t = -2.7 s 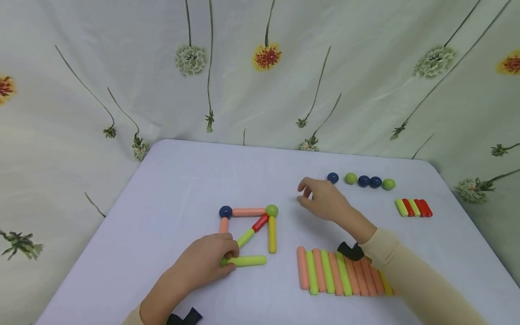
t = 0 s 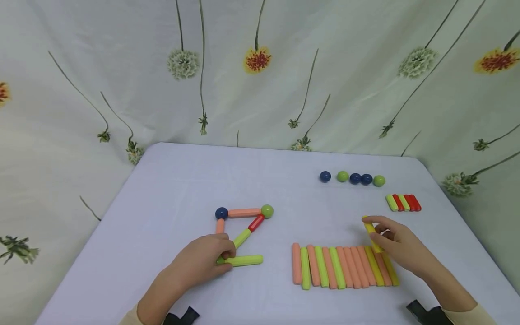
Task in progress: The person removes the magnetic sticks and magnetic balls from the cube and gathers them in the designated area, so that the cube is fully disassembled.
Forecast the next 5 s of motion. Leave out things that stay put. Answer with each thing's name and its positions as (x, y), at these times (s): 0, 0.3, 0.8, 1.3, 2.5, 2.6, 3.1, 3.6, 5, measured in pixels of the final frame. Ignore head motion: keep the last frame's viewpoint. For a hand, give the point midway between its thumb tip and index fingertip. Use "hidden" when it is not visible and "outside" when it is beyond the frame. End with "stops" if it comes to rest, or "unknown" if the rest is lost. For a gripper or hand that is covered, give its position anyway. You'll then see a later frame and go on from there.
long yellow magnetic stick: (373, 237) (393, 252) (396, 265) (395, 269) stops
long lime-green magnetic stick: (244, 260) (244, 260) (244, 260) (244, 260) (250, 270) (251, 270) (253, 286) (305, 260) (402, 268)
left hand: (223, 264) (223, 264) (223, 264) (222, 264) (223, 274) stops
right hand: (353, 228) (372, 243) (377, 253) (374, 249) (240, 274) (240, 274) (244, 285) (293, 262) (383, 254)

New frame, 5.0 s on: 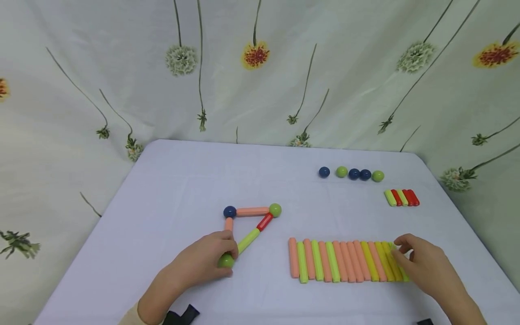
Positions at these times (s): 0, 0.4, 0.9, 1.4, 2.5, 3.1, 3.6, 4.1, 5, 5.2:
long lime-green magnetic stick: (247, 241) (247, 241) (247, 241) (241, 260) (271, 268) (355, 239) (405, 253) (407, 261) stops
right hand: (381, 249) (326, 242) (253, 257) (234, 260) (256, 264) (340, 234) (389, 243) (391, 248) (336, 225) (311, 223)

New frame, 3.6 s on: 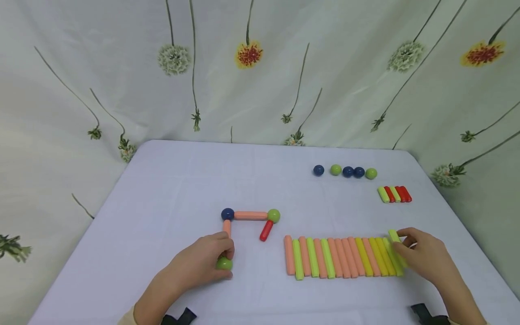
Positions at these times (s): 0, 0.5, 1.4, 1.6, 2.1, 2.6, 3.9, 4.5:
short red magnetic stick: (266, 230) (266, 230) (266, 230) (266, 230) (262, 233) (257, 235) (290, 236) (318, 227)
right hand: (382, 240) (385, 244) (330, 222) (306, 221) (258, 228) (255, 232) (274, 229) (299, 222)

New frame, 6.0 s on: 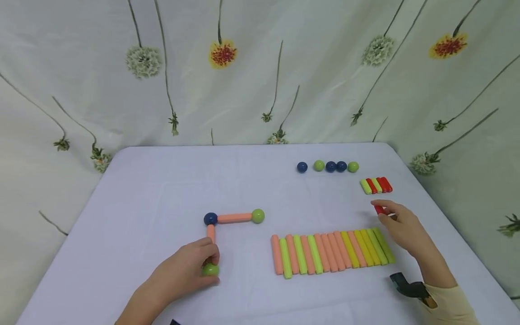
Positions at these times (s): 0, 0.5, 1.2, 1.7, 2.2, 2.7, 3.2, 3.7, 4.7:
short red magnetic stick: (379, 210) (399, 224) (407, 206) (400, 188) (392, 184) stops
left hand: (206, 274) (208, 273) (207, 273) (208, 274) (207, 274) (207, 274) (208, 269) (200, 229) (206, 220)
right hand: (362, 209) (382, 222) (391, 204) (389, 189) (384, 184) (386, 183) (369, 172) (296, 175) (249, 220)

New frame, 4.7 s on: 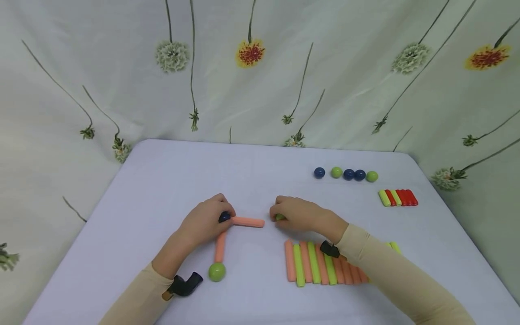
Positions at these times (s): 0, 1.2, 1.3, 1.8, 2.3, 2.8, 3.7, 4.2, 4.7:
green magnetic ball: (279, 217) (348, 199) (356, 194) (388, 177) (391, 175) (383, 175) stops
right hand: (265, 222) (332, 198) (341, 193) (372, 177) (375, 176) (369, 177) (375, 176) (357, 168) (273, 208)

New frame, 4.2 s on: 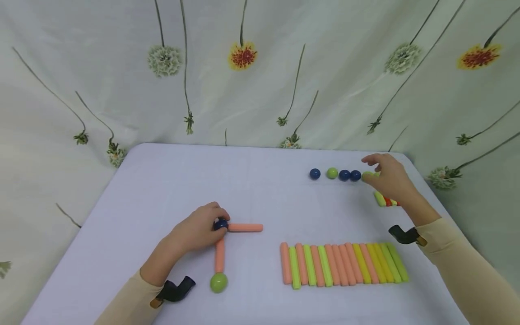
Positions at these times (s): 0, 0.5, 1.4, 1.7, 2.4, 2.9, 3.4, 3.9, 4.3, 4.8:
long salmon-pink magnetic stick: (245, 227) (245, 227) (246, 239) (248, 239) (308, 225) (376, 228) (405, 256) (406, 262) stops
dark blue magnetic ball: (221, 224) (226, 228) (225, 228) (225, 228) (226, 228) (225, 228) (225, 228) (225, 229) (230, 229) (259, 247)
long salmon-pink magnetic stick: (219, 254) (219, 254) (219, 254) (219, 254) (219, 254) (219, 254) (219, 254) (225, 258) (227, 258) (240, 259)
left hand: (217, 226) (220, 229) (219, 229) (219, 228) (219, 229) (220, 229) (220, 229) (211, 235) (215, 249) (231, 255)
right hand: (351, 169) (267, 210) (237, 237) (240, 236) (298, 227) (363, 228) (391, 254) (384, 244) (345, 233) (277, 242)

